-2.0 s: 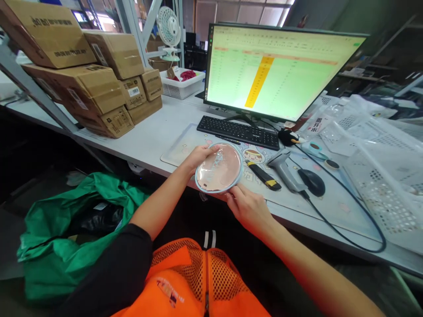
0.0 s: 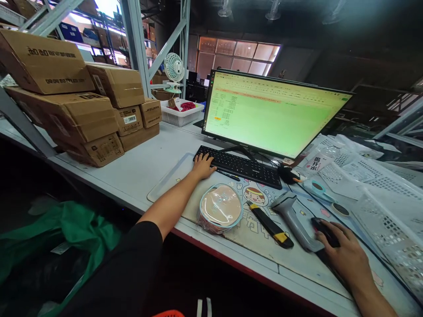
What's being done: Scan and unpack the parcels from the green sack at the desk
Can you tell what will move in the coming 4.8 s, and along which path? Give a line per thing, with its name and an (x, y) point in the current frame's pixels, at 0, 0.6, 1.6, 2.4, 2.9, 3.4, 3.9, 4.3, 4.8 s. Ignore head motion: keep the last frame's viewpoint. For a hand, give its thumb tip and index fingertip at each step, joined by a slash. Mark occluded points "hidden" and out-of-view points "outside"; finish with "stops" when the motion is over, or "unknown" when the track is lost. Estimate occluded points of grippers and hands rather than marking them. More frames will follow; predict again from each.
left hand: (216, 167)/(213, 158) (216, 168)/(213, 158) (215, 169)/(214, 159) (215, 169)/(214, 159) (217, 170)/(214, 160) (218, 169)/(214, 159) (219, 170)/(215, 159) (220, 171)/(217, 161) (227, 184)/(210, 184)

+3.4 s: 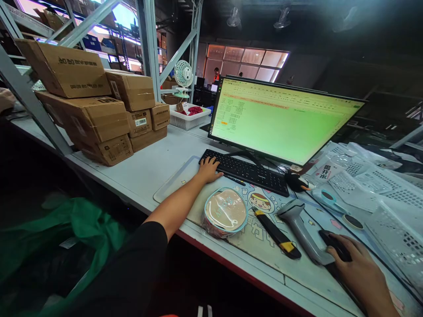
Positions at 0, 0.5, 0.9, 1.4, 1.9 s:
round plastic-wrapped container with blue rim: (225, 211) (225, 211) (225, 211) (225, 211) (215, 217)
black computer mouse: (336, 245) (336, 244) (335, 244) (339, 245) (370, 266)
left hand: (223, 174)/(219, 163) (224, 175)/(220, 163) (225, 175)/(222, 165) (232, 188)/(215, 188) (211, 222)/(203, 199)
right hand: (328, 243)/(330, 234) (327, 242)/(328, 232) (326, 241)/(326, 231) (329, 241)/(331, 232) (242, 224)/(246, 214)

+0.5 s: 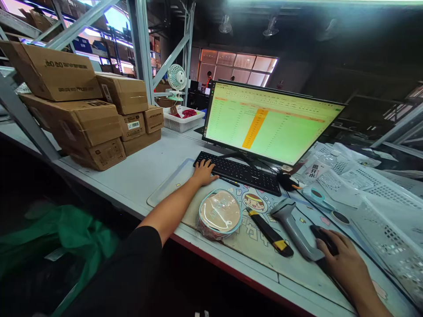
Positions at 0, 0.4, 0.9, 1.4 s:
round plastic-wrapped container with blue rim: (220, 213) (220, 213) (220, 213) (210, 218)
black computer mouse: (325, 240) (324, 239) (327, 241) (355, 259)
left hand: (218, 176)/(215, 165) (219, 177)/(217, 167) (226, 189)/(210, 189) (206, 224)/(198, 201)
right hand: (317, 238)/(318, 229) (316, 237)/(316, 227) (319, 237)/(321, 228) (236, 224)/(240, 214)

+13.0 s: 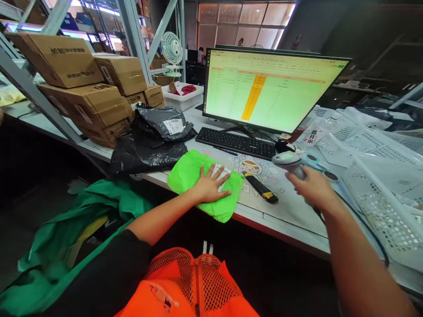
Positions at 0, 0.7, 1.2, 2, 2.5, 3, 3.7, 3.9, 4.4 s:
grey barcode scanner: (291, 162) (267, 170) (275, 169) (289, 180) stops
black and yellow utility knife: (260, 188) (260, 188) (260, 188) (260, 188) (260, 188) (242, 170) (256, 182) (258, 183) (264, 187)
bright green mailer bag: (205, 183) (204, 183) (205, 187) (204, 185) (199, 170) (212, 168) (219, 179) (216, 178) (213, 178)
left hand: (231, 192)/(230, 174) (233, 214)/(226, 183) (230, 218)/(226, 186) (202, 209)/(222, 190) (202, 185)/(209, 172) (197, 158)/(204, 162) (207, 172)/(201, 158) (216, 181)/(217, 179) (214, 205)/(208, 211)
right hand: (285, 173)/(289, 177) (264, 181)/(269, 180) (273, 177)/(277, 178) (252, 156)/(256, 154) (250, 166)/(251, 160) (247, 172)/(240, 158) (256, 183)/(255, 173) (238, 168)/(236, 157) (207, 174)/(204, 165)

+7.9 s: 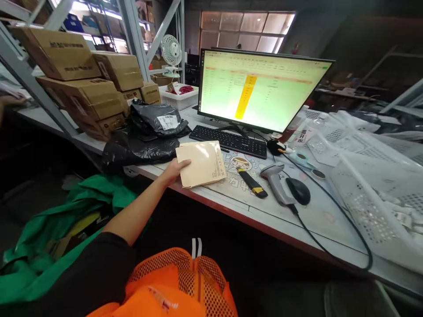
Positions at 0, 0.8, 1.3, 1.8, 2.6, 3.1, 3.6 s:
grey barcode scanner: (277, 181) (267, 154) (264, 159) (268, 169) stops
grey mailer bag with white label: (159, 121) (159, 121) (159, 121) (159, 121) (159, 121) (158, 118) (160, 98)
flat beige packet: (201, 164) (202, 171) (202, 172) (202, 172) (210, 192) hidden hidden
left hand: (193, 161)/(193, 157) (193, 163)/(197, 163) (193, 162)/(197, 164) (193, 162)/(197, 164) (195, 166)/(198, 172) (167, 130)/(164, 114) (155, 106)/(159, 104)

